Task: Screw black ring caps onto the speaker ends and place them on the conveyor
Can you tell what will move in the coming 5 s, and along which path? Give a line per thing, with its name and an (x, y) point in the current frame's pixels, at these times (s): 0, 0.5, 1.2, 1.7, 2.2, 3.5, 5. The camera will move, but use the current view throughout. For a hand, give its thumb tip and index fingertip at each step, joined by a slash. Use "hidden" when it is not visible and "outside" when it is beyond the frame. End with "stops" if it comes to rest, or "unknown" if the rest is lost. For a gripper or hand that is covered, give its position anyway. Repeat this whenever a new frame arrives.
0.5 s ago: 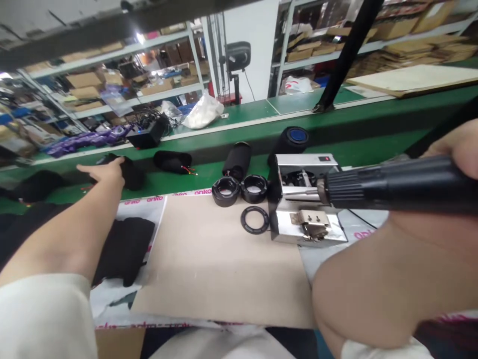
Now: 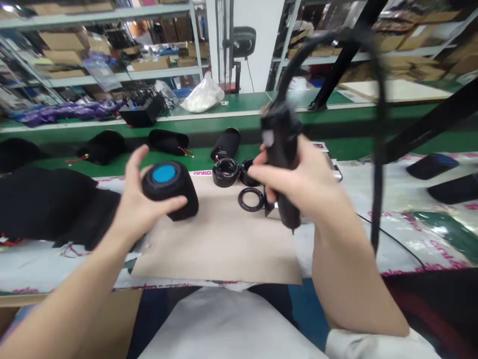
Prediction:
black electric screwdriver: (282, 165) (232, 227) (255, 209) (277, 214) (237, 224) (246, 203) (213, 224)
black cylindrical speaker: (170, 189) (184, 226) (180, 232) (179, 234) (179, 235) (196, 241) (193, 240)
black ring cap: (251, 199) (251, 199) (251, 199) (251, 199) (251, 199) (240, 199) (209, 231)
left hand: (187, 200)/(145, 147) (205, 240)/(162, 200) (201, 246)/(164, 210) (201, 248)/(164, 212) (201, 248)/(164, 212) (198, 273)/(187, 215) (205, 280)/(181, 204)
right hand: (249, 173)/(262, 162) (232, 243)/(230, 221) (251, 227)/(250, 208) (259, 215)/(264, 202) (237, 239)/(233, 217) (236, 222)/(234, 200) (197, 265)/(186, 223)

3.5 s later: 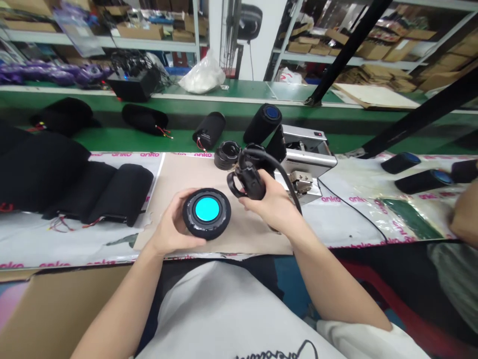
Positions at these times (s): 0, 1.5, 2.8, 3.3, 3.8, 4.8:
black electric screwdriver: (252, 182) (229, 193) (244, 202) (330, 191) outside hidden
black cylindrical speaker: (206, 213) (205, 211) (207, 215) (208, 211) (259, 198) (260, 200)
black ring cap: (238, 183) (208, 212) (229, 208) (218, 213) (236, 203) (231, 200)
left hand: (209, 241)/(197, 189) (215, 248)/(194, 176) (223, 245)/(198, 182) (227, 233)/(202, 187) (273, 214)/(258, 176) (278, 216)/(255, 174)
right hand: (242, 199)/(241, 179) (214, 229)/(202, 192) (216, 235)/(223, 194) unknown

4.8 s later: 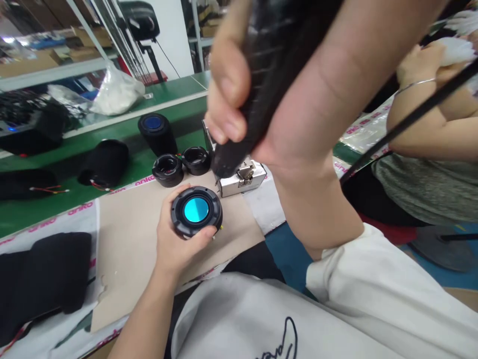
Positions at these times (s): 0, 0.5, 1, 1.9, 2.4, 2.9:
black cylindrical speaker: (196, 213) (196, 213) (195, 213) (194, 213) (188, 226) (196, 212)
left hand: (217, 223)/(186, 186) (219, 223)/(188, 186) (217, 225)/(187, 186) (209, 248)/(187, 184) (217, 237)/(199, 203) (214, 233)/(185, 185)

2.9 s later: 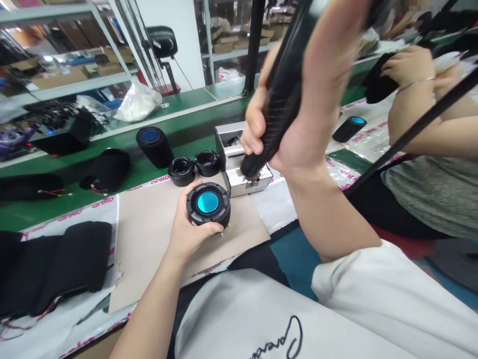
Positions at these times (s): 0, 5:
black cylindrical speaker: (208, 206) (106, 163)
black ring cap: (208, 203) (93, 154)

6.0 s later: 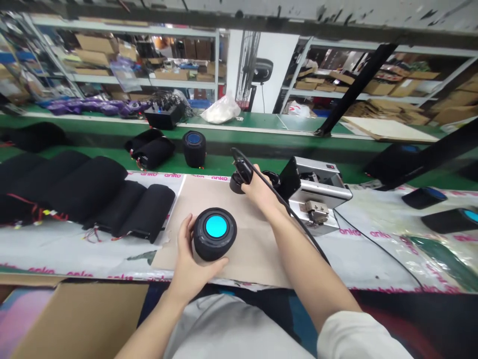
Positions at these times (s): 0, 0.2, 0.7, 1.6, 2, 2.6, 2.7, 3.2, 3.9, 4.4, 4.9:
black electric screwdriver: (245, 172) (242, 186) (285, 226) (277, 223) (237, 233) (258, 249) (257, 248) (298, 224) (256, 220) (260, 224) (251, 219)
black cylindrical speaker: (214, 234) (217, 231) (204, 235) (197, 240) (198, 238) (213, 231) (212, 230) (222, 235) stops
black ring cap: (238, 181) (234, 190) (249, 237) (249, 237) (232, 229) (252, 239) (253, 239) (245, 221) (223, 234) stops
left hand: (224, 255)/(189, 215) (225, 252)/(189, 208) (210, 258)/(189, 211) (210, 256)/(190, 212) (212, 257)/(191, 211) (226, 255)/(209, 205) (226, 254)/(209, 205) (236, 267)/(219, 205) (238, 268)/(215, 197) stops
right hand: (243, 184)/(246, 173) (244, 202)/(239, 185) (272, 242)/(271, 222) (259, 233)/(267, 222) (248, 244)/(241, 236) (264, 257)/(259, 243) (263, 257)/(256, 244) (260, 238)/(267, 222) (233, 253)/(230, 213) (232, 251)/(239, 213) (236, 250)/(234, 212)

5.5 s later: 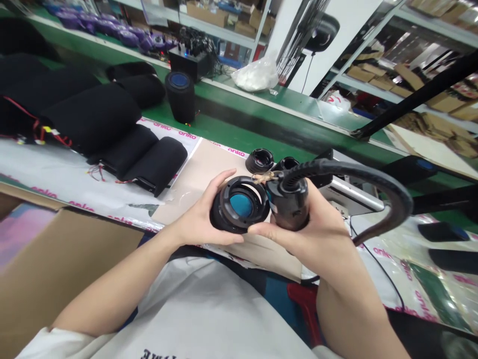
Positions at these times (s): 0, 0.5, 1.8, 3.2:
black electric screwdriver: (288, 201) (273, 205) outside hidden
black cylindrical speaker: (238, 207) (236, 209) (282, 209) (301, 214)
black ring cap: (244, 200) (239, 207) (288, 207) (309, 213)
left hand: (246, 243)/(240, 168) (245, 244)/(241, 170) (291, 229)/(286, 182) (320, 240)/(303, 190)
right hand: (248, 220)/(267, 185) (246, 227)/(254, 191) outside unknown

